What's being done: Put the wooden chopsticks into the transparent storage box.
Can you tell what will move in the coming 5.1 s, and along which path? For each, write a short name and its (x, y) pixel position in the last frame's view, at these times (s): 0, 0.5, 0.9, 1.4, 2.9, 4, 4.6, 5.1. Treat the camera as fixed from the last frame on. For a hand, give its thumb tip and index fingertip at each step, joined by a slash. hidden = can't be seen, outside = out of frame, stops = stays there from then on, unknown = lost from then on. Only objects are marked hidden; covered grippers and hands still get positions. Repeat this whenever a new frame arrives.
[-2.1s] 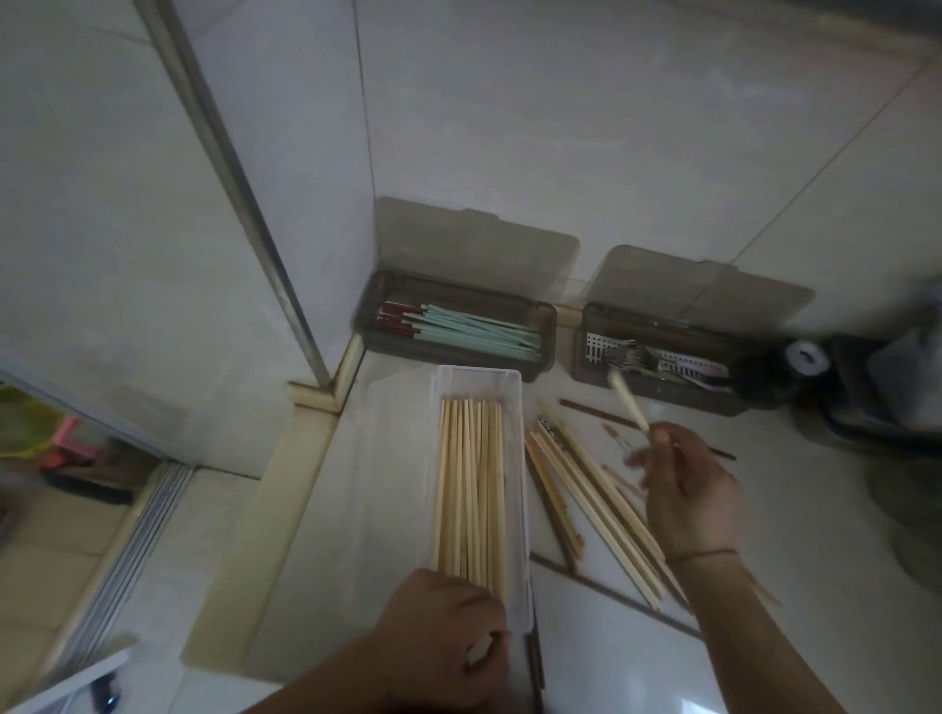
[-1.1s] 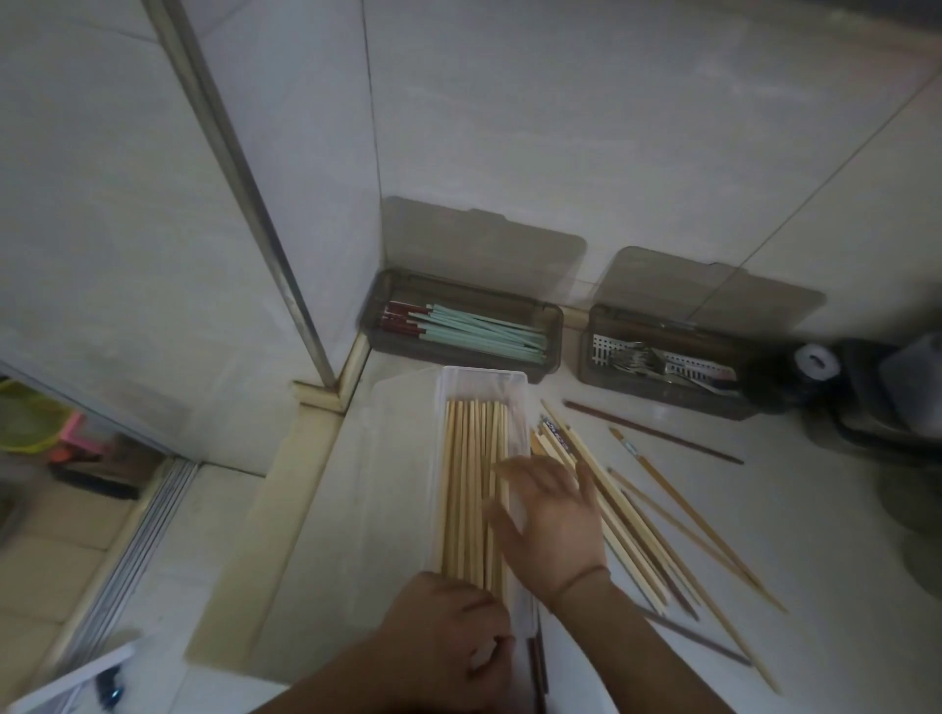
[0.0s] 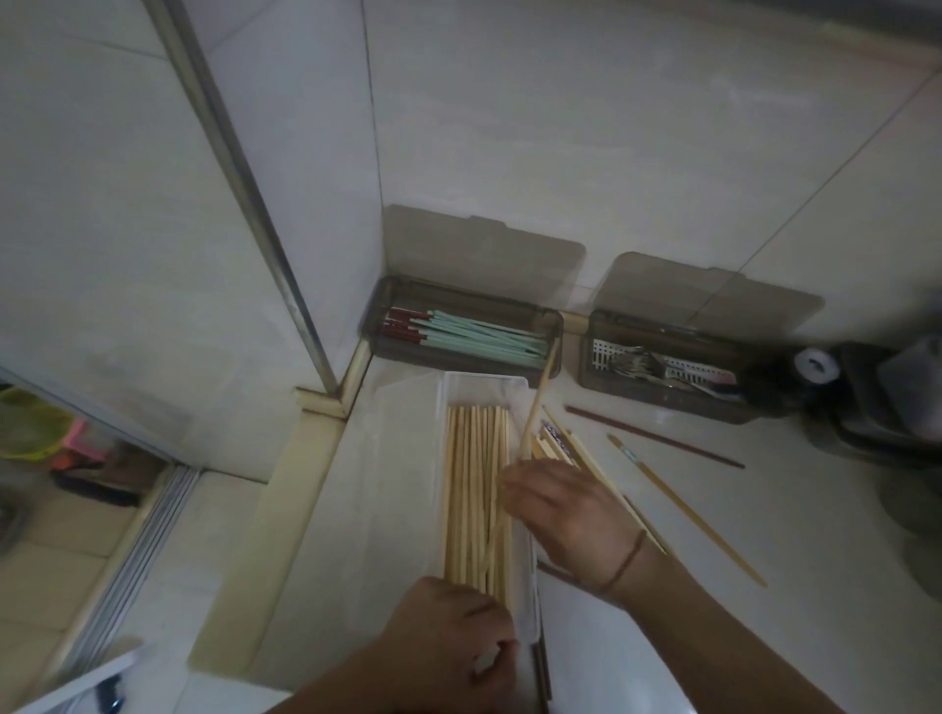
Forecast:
light bamboo chopstick: (662, 548) (662, 548) (661, 540) (677, 566) hidden hidden hidden hidden
light bamboo chopstick: hidden hidden hidden hidden (621, 505) (512, 464) hidden hidden
brown wooden chopstick: hidden hidden hidden hidden hidden (634, 535) (636, 518) (638, 506)
right hand: (524, 499)/(501, 491) (560, 488)/(549, 480) (646, 512)/(633, 507) (674, 553)/(668, 555) (619, 469)/(611, 453) (486, 500)/(480, 483) (559, 471)/(548, 464) (626, 490)/(623, 488)

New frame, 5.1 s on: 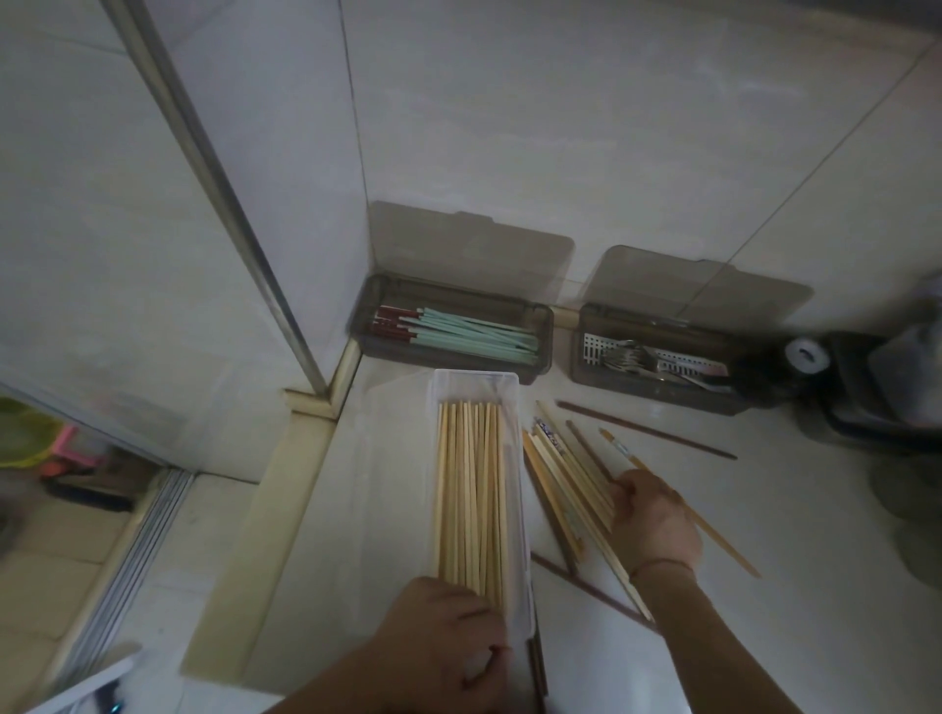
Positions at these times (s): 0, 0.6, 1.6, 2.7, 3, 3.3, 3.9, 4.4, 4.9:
brown wooden chopstick: (630, 501) (661, 518) stops
pale wooden chopstick: (593, 493) (596, 499) (475, 492) (470, 505) hidden hidden hidden hidden hidden
pale wooden chopstick: hidden hidden (597, 516) (520, 455) (485, 492) hidden hidden hidden hidden
blue-patterned bamboo chopstick: hidden hidden (615, 506) (615, 506) (615, 506) (615, 506) (607, 458) (485, 507) (476, 502)
right hand: (619, 484)/(616, 482) (596, 482)/(595, 489) (473, 522)/(469, 508) (529, 481)/(511, 469) (502, 541)/(472, 513) (516, 489)/(501, 476) (613, 454)/(609, 463) (480, 516)/(476, 512) (562, 471)/(554, 457)

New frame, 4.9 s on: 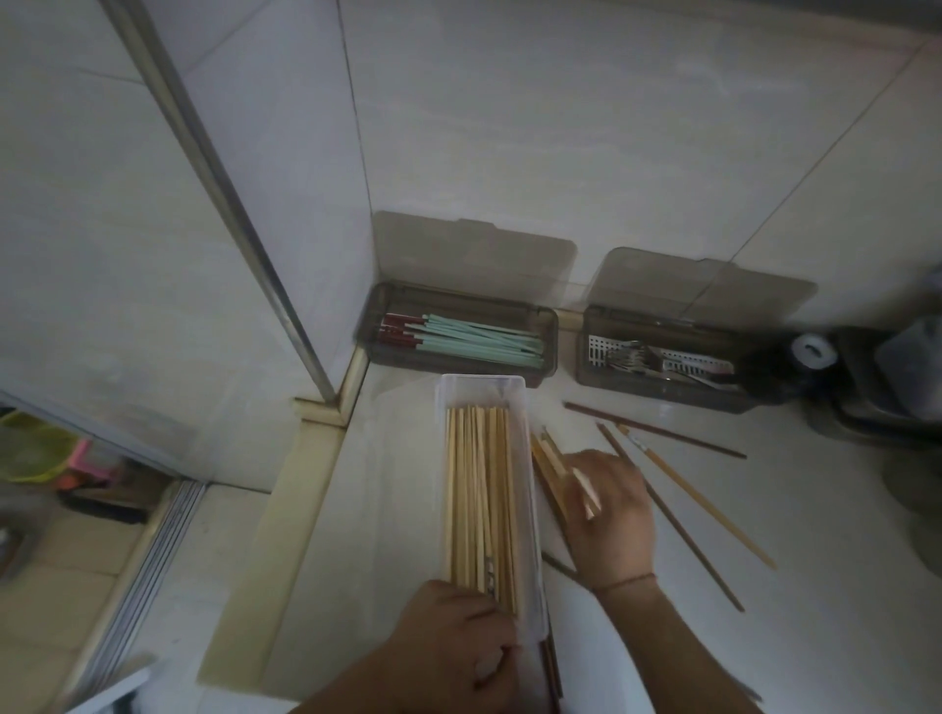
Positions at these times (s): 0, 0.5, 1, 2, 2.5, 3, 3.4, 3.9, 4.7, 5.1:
pale wooden chopstick: (589, 501) (599, 522) (564, 454) (489, 499) stops
light bamboo chopstick: hidden hidden hidden (593, 522) (596, 523) (532, 427) (472, 500) hidden hidden hidden
tan wooden chopstick: hidden hidden hidden (604, 510) (609, 519) (609, 519) (609, 519) (605, 508) (519, 448) (501, 502)
right hand: (570, 473)/(562, 459) (587, 508)/(593, 511) (563, 439)/(553, 431) (593, 541)/(595, 537) (604, 547)/(611, 537) (531, 435)/(516, 421) (464, 505)/(457, 495) (591, 484)/(607, 474) (516, 462)/(499, 465) (500, 529)/(494, 511)

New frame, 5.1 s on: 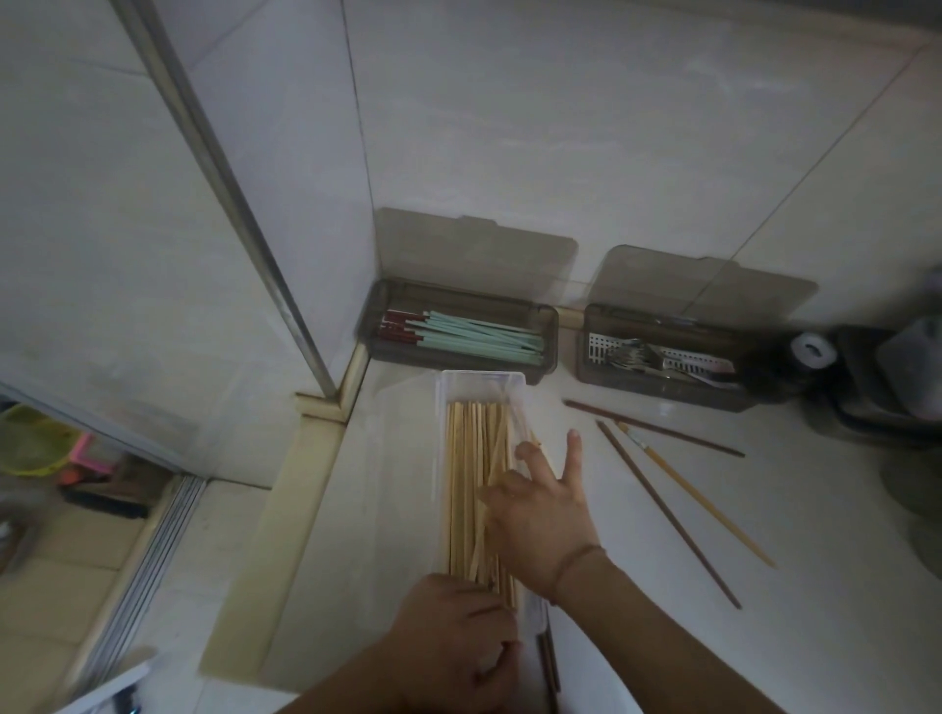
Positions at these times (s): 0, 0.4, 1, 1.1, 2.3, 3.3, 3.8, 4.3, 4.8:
transparent storage box: (489, 502) (488, 501) (490, 503) (489, 502) (489, 501) (489, 502) (483, 519) stops
pale wooden chopstick: hidden (596, 546) (614, 516) (620, 473) (457, 493) (457, 493) (457, 493) hidden hidden
tan wooden chopstick: hidden (562, 495) (573, 482) (574, 473) (574, 482) hidden hidden hidden hidden
golden wooden chopstick: hidden hidden (560, 508) (560, 508) (560, 508) (564, 485) (615, 468) (473, 514) hidden
left hand: (517, 643)/(497, 648) (522, 642)/(500, 649) (522, 633)/(498, 648) (520, 637)/(498, 648) (519, 635)/(495, 647) (521, 630)/(510, 639) (509, 635)/(511, 621) (490, 664)/(491, 625) (490, 659)/(496, 655)
right hand: (499, 524)/(493, 506) (571, 498)/(569, 499) (601, 478)/(598, 475) (615, 437)/(622, 412) (573, 481)/(576, 492) (566, 484)/(578, 492) (614, 470)/(627, 424) (448, 549)/(457, 516) (569, 489)/(578, 479)

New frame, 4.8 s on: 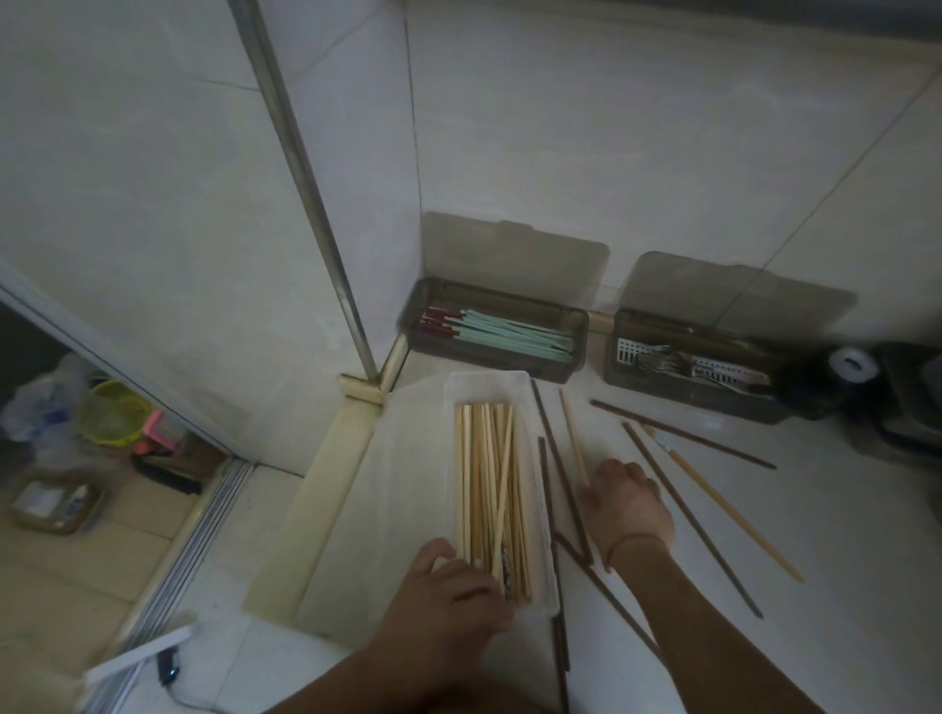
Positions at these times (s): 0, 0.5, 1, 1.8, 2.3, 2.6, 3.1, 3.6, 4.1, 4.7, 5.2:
transparent storage box: (497, 492) (475, 493) (470, 491) (473, 491) (470, 492) (469, 488) (469, 487) (465, 475) stops
brown wooden chopstick: (692, 520) (692, 520) (692, 520) (692, 520) (692, 520) (692, 520) (692, 520) (692, 520) (692, 520) (692, 520) (683, 498)
light bamboo chopstick: (583, 477) (581, 433) (461, 495) hidden hidden hidden hidden hidden hidden hidden hidden
orange chopstick with white band: (721, 502) (721, 502) (721, 502) (714, 501) (475, 458) (463, 498) (462, 491) (459, 483) stops
dark brown chopstick: (626, 615) (626, 615) (626, 615) (626, 615) (626, 615) (626, 615) (626, 615) (622, 611) (596, 484) (461, 483) (460, 475)
left hand: (500, 625)/(506, 619) (495, 621)/(498, 622) (484, 611)/(485, 617) (497, 632)/(476, 595) (486, 616)/(454, 569) (485, 613)/(456, 565) (482, 613)/(465, 565) (467, 595)/(473, 589) (472, 596)/(452, 545) (468, 599)/(451, 558) (471, 599)/(467, 587)
right hand: (589, 481)/(599, 474) (582, 461)/(579, 441) (467, 538)/(456, 520) (727, 511)/(726, 514) (476, 483)/(459, 479) (459, 509)/(458, 489) (467, 503)/(453, 487) (587, 571)/(608, 556) (601, 450)/(611, 416) (453, 463)/(457, 460) (658, 474)/(675, 476)

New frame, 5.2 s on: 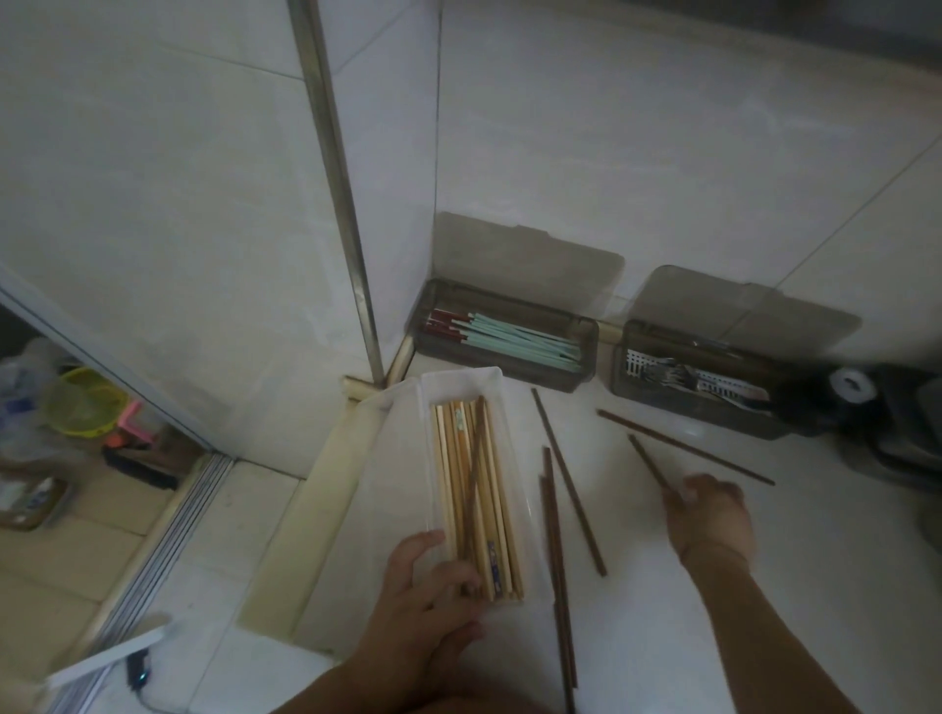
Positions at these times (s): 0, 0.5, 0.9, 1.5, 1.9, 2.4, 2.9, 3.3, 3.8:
brown wooden chopstick: (689, 512) (610, 469) (476, 481) (478, 489) stops
dark reddish-brown chopstick: (686, 448) (686, 448) (686, 448) (686, 448) (685, 447) (652, 451) (475, 479) (480, 487) (482, 488)
left hand: (485, 616)/(481, 604) (489, 617)/(465, 578) (485, 617)/(453, 579) (485, 611)/(467, 584) (486, 608)/(472, 594) (488, 610)/(474, 588) (485, 609)/(464, 584) stops
right hand: (665, 488)/(681, 490) (614, 408)/(615, 402) (473, 465)/(460, 467) (470, 468)/(465, 469) (676, 456)/(683, 433) (656, 463)/(656, 446) (475, 490)/(462, 482) (474, 478)/(471, 464) (572, 472)/(576, 448)

